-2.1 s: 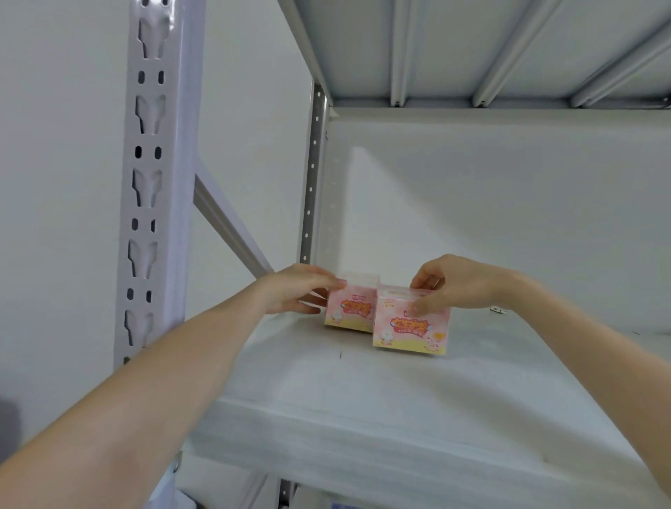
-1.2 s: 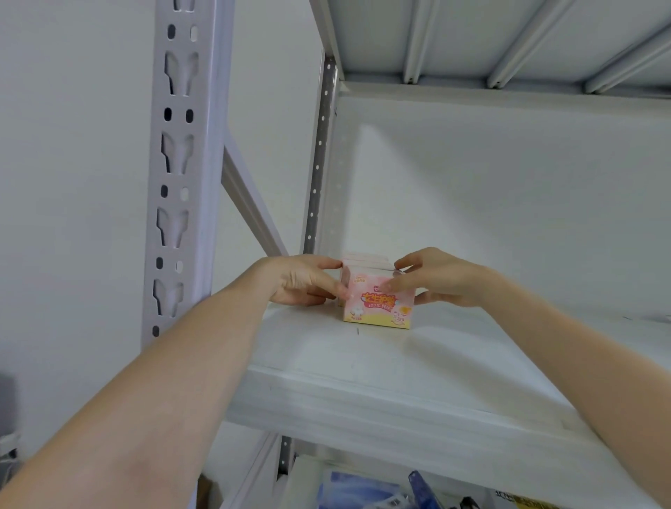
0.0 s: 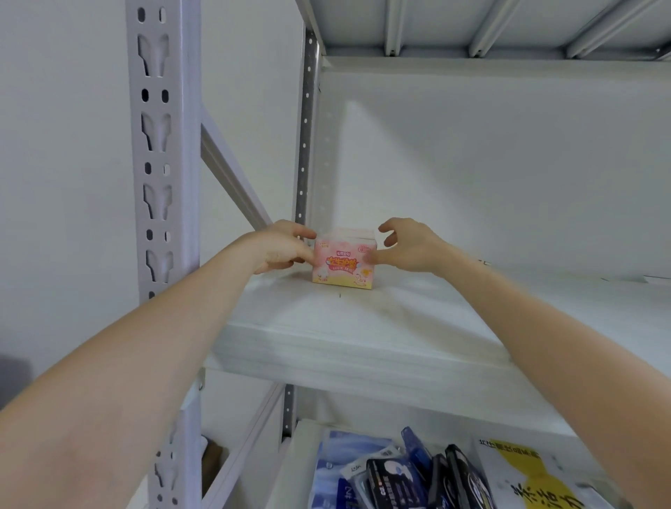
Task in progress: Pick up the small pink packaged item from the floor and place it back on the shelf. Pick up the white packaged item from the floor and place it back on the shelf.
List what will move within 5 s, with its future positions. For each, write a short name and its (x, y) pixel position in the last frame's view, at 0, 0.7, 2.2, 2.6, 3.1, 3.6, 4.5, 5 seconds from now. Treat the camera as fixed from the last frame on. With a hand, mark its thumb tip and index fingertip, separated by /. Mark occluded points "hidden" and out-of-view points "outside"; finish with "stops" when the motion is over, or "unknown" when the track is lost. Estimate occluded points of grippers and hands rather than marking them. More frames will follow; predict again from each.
left hand: (320, 268)/(321, 241) (309, 303)/(300, 249) unknown
right hand: (361, 255)/(380, 228) (401, 308)/(418, 250) unknown

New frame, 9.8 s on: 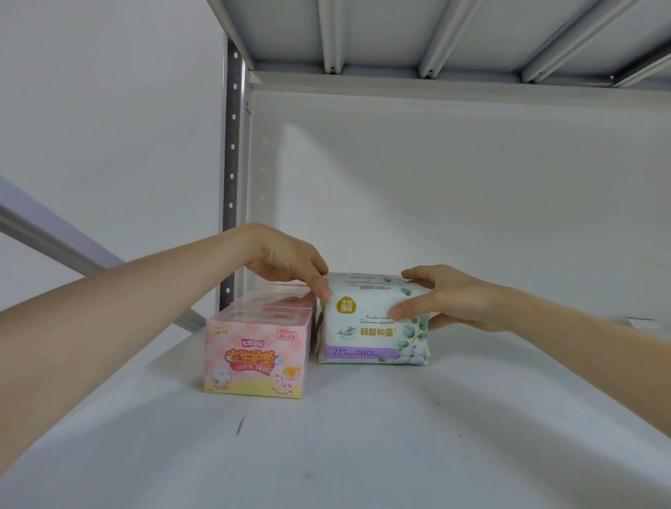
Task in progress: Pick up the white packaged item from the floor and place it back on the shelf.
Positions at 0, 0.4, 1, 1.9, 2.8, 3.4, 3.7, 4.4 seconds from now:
left hand: (325, 302)/(330, 297) (322, 307)/(329, 296) (330, 300)/(309, 261) outside unknown
right hand: (391, 317)/(394, 286) (385, 316)/(384, 298) (381, 311)/(404, 266) outside unknown

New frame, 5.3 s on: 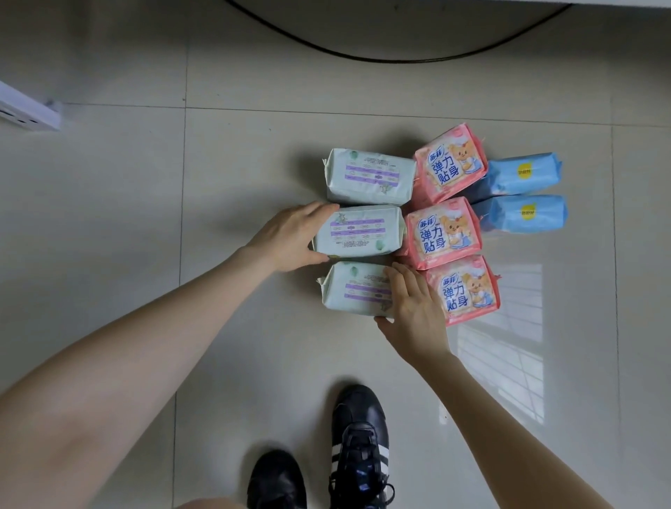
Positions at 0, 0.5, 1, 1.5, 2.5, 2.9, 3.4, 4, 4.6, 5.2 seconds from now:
white and purple pad pack: (358, 231) (338, 241) (302, 223) hidden hidden hidden hidden hidden hidden hidden
white and purple pad pack: (359, 289) (361, 303) (390, 357) hidden hidden hidden hidden hidden hidden hidden
left hand: (327, 257)/(333, 203) (305, 254)/(311, 218) (257, 263)/(252, 203) unknown
right hand: (382, 321)/(390, 279) (383, 333)/(394, 292) (423, 403)/(433, 314) unknown

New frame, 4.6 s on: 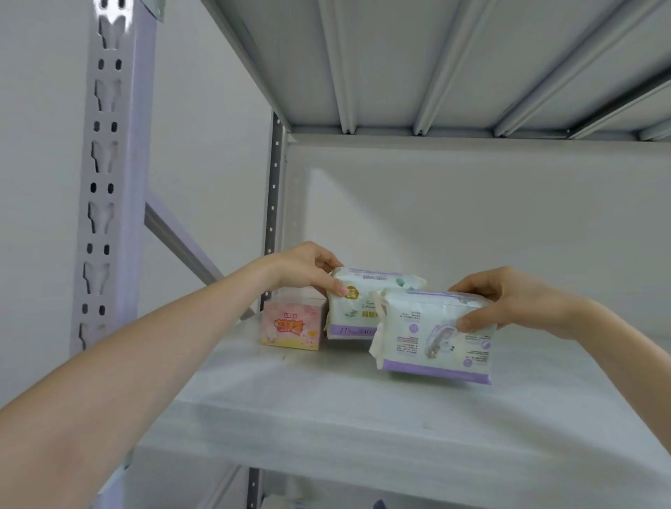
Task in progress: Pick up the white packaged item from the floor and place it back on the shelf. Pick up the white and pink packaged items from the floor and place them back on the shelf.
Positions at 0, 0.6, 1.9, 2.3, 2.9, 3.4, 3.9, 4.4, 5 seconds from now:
white and purple pad pack: (369, 302) (361, 320) hidden hidden hidden hidden hidden hidden hidden
white and purple pad pack: (434, 336) (424, 346) (371, 333) (364, 323) stops
left hand: (345, 293)/(345, 276) (330, 316)/(331, 282) (337, 339)/(312, 281) (354, 414)/(326, 331) unknown
right hand: (459, 329)/(443, 302) (448, 346)/(443, 305) (393, 329)/(426, 290) (488, 409)/(508, 345) unknown

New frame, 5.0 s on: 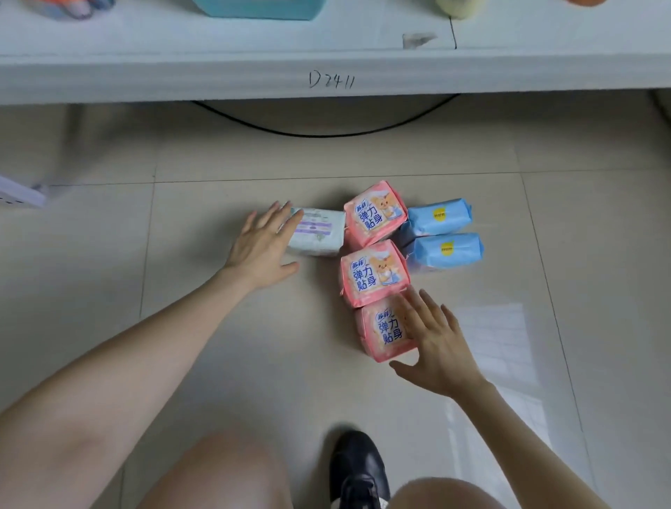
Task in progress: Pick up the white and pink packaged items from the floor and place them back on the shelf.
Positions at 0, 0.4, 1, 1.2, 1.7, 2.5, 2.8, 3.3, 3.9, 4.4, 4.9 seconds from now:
white and purple pad pack: (313, 231) (308, 234) (270, 258) (239, 250) hidden hidden hidden hidden hidden hidden hidden
pink pad pack with bear: (388, 327) (387, 343) (384, 345) (402, 349) hidden hidden hidden hidden hidden hidden hidden
left hand: (298, 262)/(297, 208) (292, 257)/(293, 212) (250, 277)/(249, 240) (213, 276)/(213, 227) unknown
right hand: (389, 364)/(399, 293) (394, 382)/(403, 317) (392, 380)/(404, 316) (404, 391)/(419, 302) unknown

